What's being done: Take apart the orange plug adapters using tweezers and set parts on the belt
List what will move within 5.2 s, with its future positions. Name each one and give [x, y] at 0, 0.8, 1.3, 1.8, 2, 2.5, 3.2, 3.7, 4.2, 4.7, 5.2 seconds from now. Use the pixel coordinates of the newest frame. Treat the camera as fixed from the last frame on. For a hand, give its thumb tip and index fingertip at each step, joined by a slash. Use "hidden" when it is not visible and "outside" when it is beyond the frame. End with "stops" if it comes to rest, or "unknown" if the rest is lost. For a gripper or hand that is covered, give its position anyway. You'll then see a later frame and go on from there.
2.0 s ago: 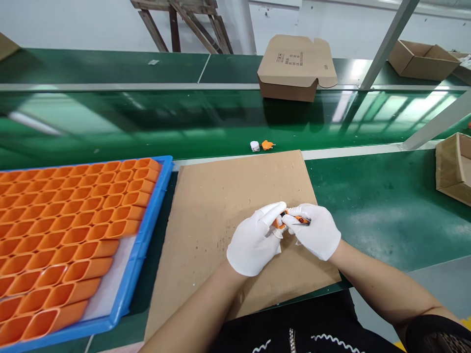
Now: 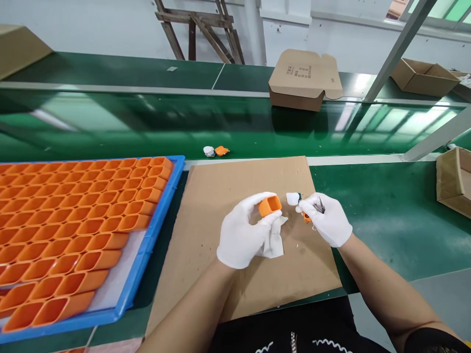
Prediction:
orange plastic adapter shell: [270, 206] [271, 211] [273, 215] [274, 218] [273, 226] [276, 216] stops
orange plug with circuit board: [300, 206] [307, 204] [296, 214] [297, 215] [300, 212] [305, 209] [297, 220] [294, 221] [297, 219] [288, 214] [292, 217]
metal tweezers: [320, 206] [323, 218] [313, 237] [311, 240] [313, 237] [320, 230] [313, 245] [305, 248] [292, 256] [295, 252] [292, 257]
left hand: [277, 212]/[273, 196] [281, 222]/[278, 202] [274, 221]/[276, 203] [273, 226]/[279, 206] [277, 234]/[281, 201] [285, 225]/[278, 201] [282, 228]/[281, 208] [279, 230]/[282, 211] [283, 224]/[280, 208] [283, 225]/[280, 205] [288, 223]/[285, 205]
right hand: [300, 204]/[307, 216] [305, 205]/[300, 187] [294, 218]/[290, 200] [295, 218]/[289, 199] [299, 216]/[294, 196] [301, 213]/[301, 195] [294, 221]/[289, 203] [295, 222]/[287, 207] [303, 240]/[282, 206] [292, 228]/[283, 206] [298, 232]/[284, 206]

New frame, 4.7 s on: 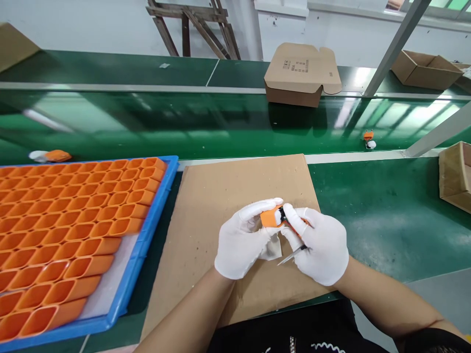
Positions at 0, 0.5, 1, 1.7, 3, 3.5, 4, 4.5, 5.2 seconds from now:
orange plastic adapter shell: [271, 218] [273, 221] [273, 220] [279, 218] [268, 229] [273, 221] [272, 227] [273, 227] [279, 229]
orange plug with circuit board: [286, 216] [289, 219] [292, 221] [285, 217] [294, 214] [292, 223] [282, 225] [290, 225] [291, 235]
metal tweezers: [293, 255] [290, 260] [304, 251] [300, 254] [311, 231] [324, 245] [309, 259] [295, 268] [317, 220]
left hand: [280, 227]/[276, 206] [286, 225]/[282, 205] [285, 227]/[278, 209] [281, 224]/[284, 205] [278, 245]/[283, 221] [271, 225]/[280, 207] [267, 229]/[282, 210] [271, 231]/[284, 211] [285, 234]/[294, 213]
right hand: [289, 230]/[280, 208] [296, 233]/[281, 207] [294, 224]/[286, 221] [298, 226]/[283, 213] [289, 218]/[280, 205] [294, 230]/[292, 212] [292, 229]/[278, 213] [294, 238]/[274, 216] [281, 230]/[275, 222]

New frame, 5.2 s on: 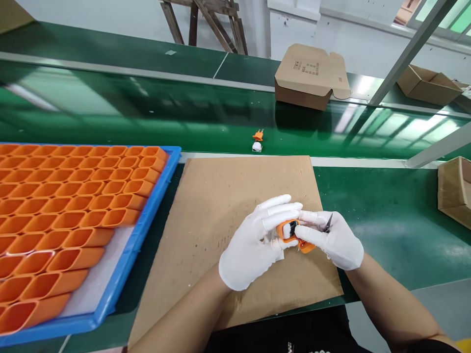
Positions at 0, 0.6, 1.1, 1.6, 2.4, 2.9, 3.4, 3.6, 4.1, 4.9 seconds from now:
orange plastic adapter shell: [287, 230] [288, 232] [283, 231] [286, 235] [276, 218] [280, 231] [280, 218] [278, 218] [279, 224] [280, 225]
orange plug with circuit board: [299, 237] [300, 240] [299, 246] [300, 249] [304, 209] [305, 216] [313, 209] [305, 221] [301, 224] [301, 223]
metal tweezers: [327, 225] [326, 220] [308, 237] [306, 241] [327, 218] [320, 235] [336, 225] [326, 241] [318, 251] [318, 249]
left hand: [292, 236]/[304, 216] [300, 238]/[307, 220] [297, 235]/[301, 213] [301, 239]/[303, 216] [285, 221]/[291, 205] [288, 240]/[295, 225] [283, 228]/[286, 202] [275, 227]/[280, 204] [273, 230]/[286, 208] [273, 232]/[287, 211]
right hand: [290, 232]/[282, 224] [290, 229]/[290, 228] [284, 232]/[276, 238] [283, 228]/[280, 239] [308, 210]/[307, 224] [300, 218]/[293, 207] [311, 213]/[312, 194] [307, 222]/[302, 201] [306, 224]/[298, 203] [304, 223]/[296, 205]

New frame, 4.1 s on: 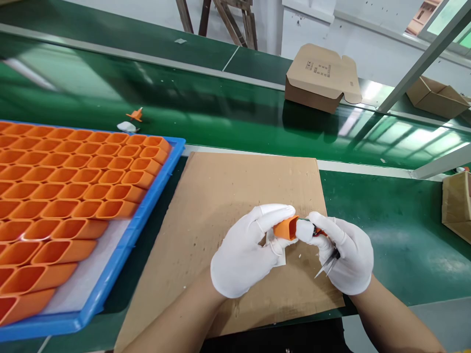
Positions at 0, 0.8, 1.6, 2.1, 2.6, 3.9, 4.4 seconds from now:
orange plastic adapter shell: [286, 228] [287, 230] [288, 230] [293, 233] [297, 237] [294, 246] [282, 223]
orange plug with circuit board: [311, 231] [310, 230] [306, 230] [306, 226] [310, 247] hidden [295, 241]
metal tweezers: [329, 263] [327, 260] [316, 261] [316, 268] [337, 232] [311, 250] [319, 206]
right hand: [315, 232]/[311, 210] [312, 230]/[307, 211] [305, 227]/[299, 214] [305, 244]/[294, 212] [301, 241]/[292, 221] [292, 229]/[288, 237] [310, 203]/[314, 192]

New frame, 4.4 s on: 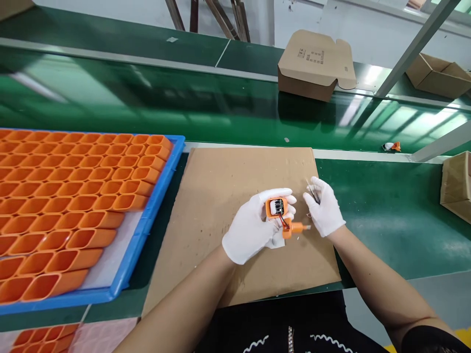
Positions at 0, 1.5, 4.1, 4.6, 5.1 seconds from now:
orange plastic adapter shell: [276, 207] [277, 212] [317, 132] stops
orange plug with circuit board: [288, 223] [289, 220] [322, 139] stops
metal tweezers: [313, 192] [312, 208] [333, 133] hidden hidden
orange plug with circuit board: [392, 147] [392, 147] hidden hidden [296, 215]
left hand: [288, 218]/[288, 195] [273, 223]/[290, 200] unknown
right hand: [305, 189]/[308, 179] [318, 206]/[296, 202] [326, 126]/[338, 145] unknown

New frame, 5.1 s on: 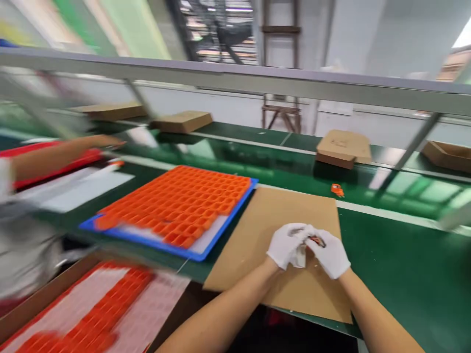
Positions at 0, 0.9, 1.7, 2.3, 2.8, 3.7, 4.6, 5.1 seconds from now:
metal tweezers: hidden [325, 235] [323, 253] [323, 253] [338, 235] [334, 242] [341, 247] [332, 243]
orange plastic adapter shell: hidden [219, 222] [293, 230] [293, 230] [296, 224] [298, 229] stops
orange plug with circuit board: [315, 239] [308, 233] [314, 239] [317, 240] [321, 229] [319, 231] [322, 235] [317, 231]
left hand: [311, 231]/[311, 234] [222, 222]/[216, 230] [309, 234]/[308, 231] [307, 245]/[309, 232] [301, 234]/[299, 219] [296, 241]/[298, 226] [298, 240]/[306, 222] [297, 236]/[304, 224]
right hand: [305, 238]/[304, 240] [304, 236]/[303, 235] [310, 241]/[308, 227] [311, 239]/[310, 228] [313, 231]/[318, 221] [314, 236]/[318, 221] [315, 242]/[319, 223] [315, 236]/[315, 218]

